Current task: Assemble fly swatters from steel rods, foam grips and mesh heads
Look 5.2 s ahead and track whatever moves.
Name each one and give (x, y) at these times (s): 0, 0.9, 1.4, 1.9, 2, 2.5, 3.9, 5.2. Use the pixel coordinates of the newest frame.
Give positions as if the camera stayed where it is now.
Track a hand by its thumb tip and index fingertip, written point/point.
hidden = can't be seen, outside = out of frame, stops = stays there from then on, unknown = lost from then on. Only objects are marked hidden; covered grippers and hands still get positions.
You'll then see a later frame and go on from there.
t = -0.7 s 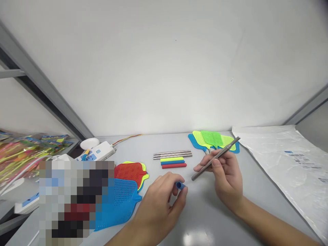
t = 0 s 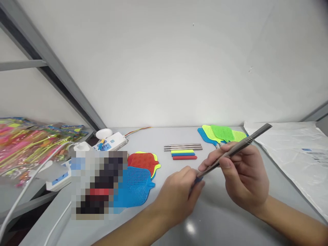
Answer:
telescopic steel rod: (232, 152) (208, 159) (220, 158) (211, 154) (210, 153) (224, 140) (187, 178) (190, 181)
blue foam grip: (195, 183) (198, 179) (200, 179) (197, 170) (197, 170) (200, 158) (172, 159) (177, 165)
left hand: (201, 184)/(200, 185) (201, 183)/(198, 187) (200, 180)/(195, 191) (196, 169)/(196, 187) (196, 167)/(196, 186) (190, 158)/(194, 174) (157, 141)/(167, 147) (171, 143)/(176, 157)
right hand: (222, 161)/(225, 151) (210, 171)/(220, 142) (224, 150)/(231, 137) (211, 148)/(209, 151) (209, 149)/(207, 151) (225, 135)/(220, 138) (187, 182)/(191, 194) (186, 184)/(188, 200)

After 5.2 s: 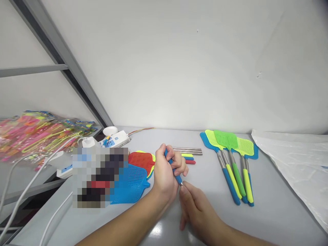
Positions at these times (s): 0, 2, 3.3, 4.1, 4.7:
telescopic steel rod: (182, 184) (154, 145) (185, 176) (195, 178) (193, 179)
blue foam grip: (173, 167) hidden (164, 208) (169, 207) (168, 206)
blue mesh swatter head: (128, 184) (128, 184) (220, 196) (219, 151) (218, 151)
left hand: (167, 145)/(170, 159) (153, 153)/(150, 165) (189, 167)/(181, 192) (196, 177)/(202, 197) (196, 178)/(202, 199)
right hand: (179, 187)/(180, 204) (190, 160)/(191, 144) (207, 172)/(209, 173) (232, 144)/(232, 154) (232, 144)/(232, 154)

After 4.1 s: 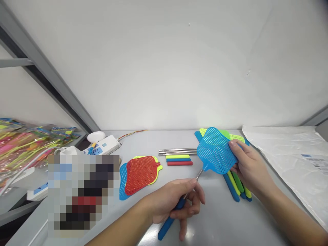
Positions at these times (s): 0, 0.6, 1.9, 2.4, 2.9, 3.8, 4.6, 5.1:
telescopic steel rod: (195, 182) (194, 184) (191, 191) (199, 187) (198, 184) (222, 164) (242, 148) (245, 148)
blue foam grip: (171, 219) (170, 218) (168, 223) (179, 224) (172, 227) (150, 226) hidden hidden
blue mesh swatter head: (217, 150) (216, 151) (221, 155) (224, 151) (224, 151) (303, 120) outside hidden
left hand: (196, 181)/(205, 202) (197, 181)/(205, 205) (196, 181)/(202, 207) (204, 182)/(205, 202) (202, 180)/(204, 195) (200, 188)/(188, 201) (188, 180)/(180, 197) (182, 175)/(177, 187)
right hand: (230, 142)/(230, 152) (229, 143)/(229, 152) (207, 166)/(220, 183) (208, 164)/(221, 182) (208, 162)/(221, 176) (250, 132)/(241, 143) (252, 136)/(241, 145) (255, 136)/(243, 145)

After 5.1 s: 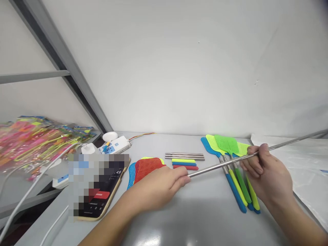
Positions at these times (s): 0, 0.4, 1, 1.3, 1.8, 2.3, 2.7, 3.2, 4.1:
telescopic steel rod: (251, 156) (254, 166) (263, 163) (273, 155) (278, 156) (278, 167) (273, 171) (221, 158) (190, 159)
blue foam grip: hidden (145, 175) (174, 166) (188, 162) (201, 173) (184, 166) (185, 165) (154, 151) (163, 155)
blue mesh swatter head: hidden hidden hidden hidden hidden hidden hidden (321, 164) (246, 166)
left hand: (188, 177)/(182, 188) (192, 175)/(187, 177) (189, 169)/(181, 173) (180, 164)/(175, 169) (197, 176)/(187, 184) (183, 162)/(171, 173) (184, 162)/(170, 173) (152, 142)/(145, 159) (158, 145)/(149, 161)
right hand: (263, 144)/(250, 153) (262, 154)/(248, 160) (249, 151)/(237, 167) (261, 146)/(250, 155) (241, 153)/(219, 158) (252, 153)/(234, 155) (256, 155)/(225, 151) (265, 152)/(249, 147) (231, 164)/(230, 157)

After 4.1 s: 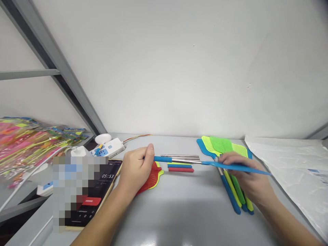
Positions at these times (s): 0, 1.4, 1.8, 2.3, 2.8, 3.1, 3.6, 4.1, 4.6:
telescopic steel rod: (186, 161) (261, 146) (227, 157) (222, 161) (225, 161) (225, 160) (224, 160) (226, 163) (226, 163)
blue foam grip: (158, 159) (273, 168) (234, 170) (230, 173) (232, 176) (232, 177) (233, 176) (235, 188) hidden
blue mesh swatter head: (240, 168) (247, 118) (217, 138) (213, 142) (219, 143) (219, 143) (217, 142) stops
left hand: (153, 148)/(143, 164) (200, 188)/(198, 197) (193, 183)/(187, 193) (193, 184)/(186, 193) (192, 183)/(185, 193) (192, 182)/(184, 192) (191, 181)/(182, 190) (191, 180)/(184, 190) (163, 160)/(160, 166)
right hand: (226, 166)/(225, 159) (258, 167)/(253, 166) (231, 167)/(231, 166) (229, 171)/(230, 170) (231, 172)/(230, 168) (230, 174)/(228, 171) (230, 174)/(227, 171) (229, 169)/(227, 168) (188, 164)/(191, 169)

